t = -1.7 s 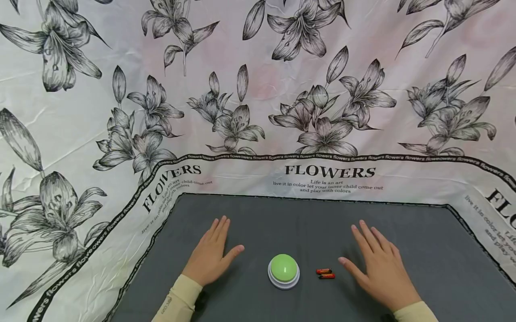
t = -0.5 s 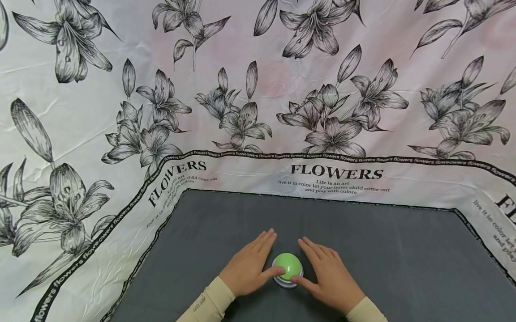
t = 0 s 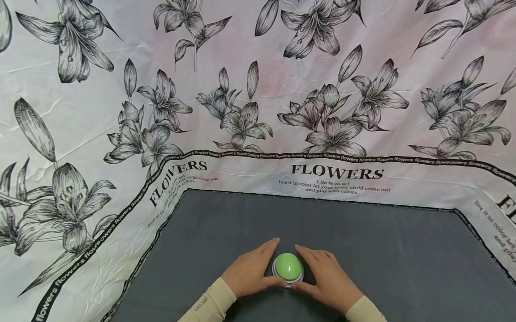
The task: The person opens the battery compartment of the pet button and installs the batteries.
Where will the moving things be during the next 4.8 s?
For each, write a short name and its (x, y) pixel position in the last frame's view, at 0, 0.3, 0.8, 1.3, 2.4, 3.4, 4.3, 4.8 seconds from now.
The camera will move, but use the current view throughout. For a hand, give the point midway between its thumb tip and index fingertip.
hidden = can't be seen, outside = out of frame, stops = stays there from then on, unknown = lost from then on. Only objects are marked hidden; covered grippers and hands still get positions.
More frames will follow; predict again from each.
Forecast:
green and white pet button: (288, 269) (287, 270) (289, 271) (290, 271) (287, 261) (290, 265) (292, 271) (292, 280)
white battery cover: hidden hidden hidden hidden hidden (290, 257) (292, 260) (292, 268)
left hand: (287, 257) (288, 261) (290, 264) (291, 264) (291, 252) (294, 260) (296, 268) (296, 275)

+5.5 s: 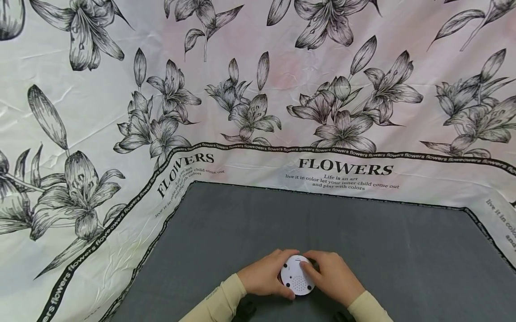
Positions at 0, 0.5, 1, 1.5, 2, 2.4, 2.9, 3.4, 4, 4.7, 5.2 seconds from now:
white battery cover: (298, 264) (295, 262) (295, 263) (295, 265) (294, 264) (294, 265) (294, 265) (294, 266) (306, 267) (374, 274) (384, 282)
right hand: (303, 260) (301, 260) (301, 262) (301, 265) (300, 265) (301, 265) (302, 263) (301, 264) (310, 261) (370, 264) (379, 270)

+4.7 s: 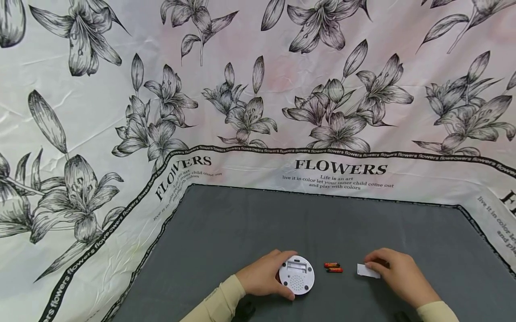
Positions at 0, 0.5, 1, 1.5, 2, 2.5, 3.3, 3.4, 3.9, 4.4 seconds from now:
white battery cover: (368, 270) (379, 277) stops
orange and black battery: (331, 265) (331, 265) (331, 265) (329, 264) (328, 265) (323, 262) (300, 260) (300, 262) (296, 263) (294, 265)
right hand: (366, 262) (375, 267) (365, 262) (333, 261) (330, 262) (325, 262) (304, 262) (302, 263) stops

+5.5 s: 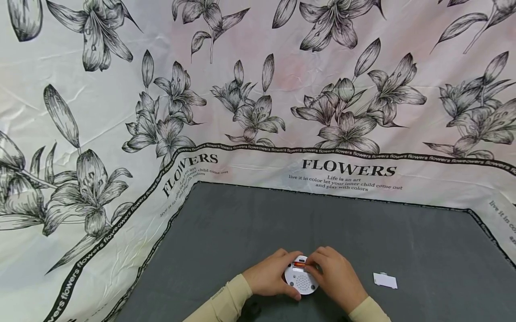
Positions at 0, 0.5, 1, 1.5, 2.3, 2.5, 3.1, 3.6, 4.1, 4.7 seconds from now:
orange and black battery: (341, 272) (341, 272) (339, 272) (338, 272) (332, 267) (329, 265) (316, 264) (302, 265) (300, 266) (304, 265)
right hand: (310, 267) (300, 268) (318, 261) (339, 269) (334, 268) (329, 265) (318, 266) (303, 268) stops

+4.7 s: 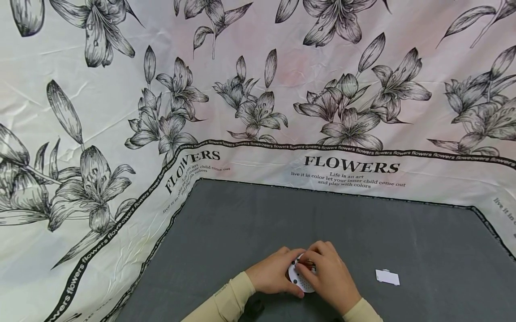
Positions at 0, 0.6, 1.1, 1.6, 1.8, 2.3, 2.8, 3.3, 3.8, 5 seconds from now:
right hand: (302, 264) (302, 264) (307, 263) (313, 257) (314, 257) (313, 259) (314, 259) (332, 257) (387, 262) (378, 266)

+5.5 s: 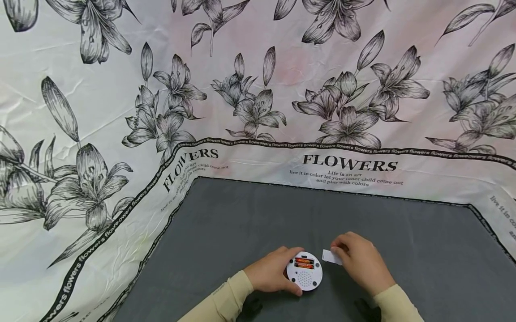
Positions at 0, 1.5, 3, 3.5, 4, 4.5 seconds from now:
green and white pet button: (305, 272) (304, 273) (306, 273) (306, 271) (308, 269) (310, 259)
white battery cover: (332, 257) (303, 260) (304, 260) (306, 260) (309, 259) (313, 249)
left hand: (308, 269) (310, 269) (309, 271) (310, 270) (312, 269) (310, 247)
right hand: (334, 249) (307, 256) (308, 254) (311, 252) (320, 259) (323, 246)

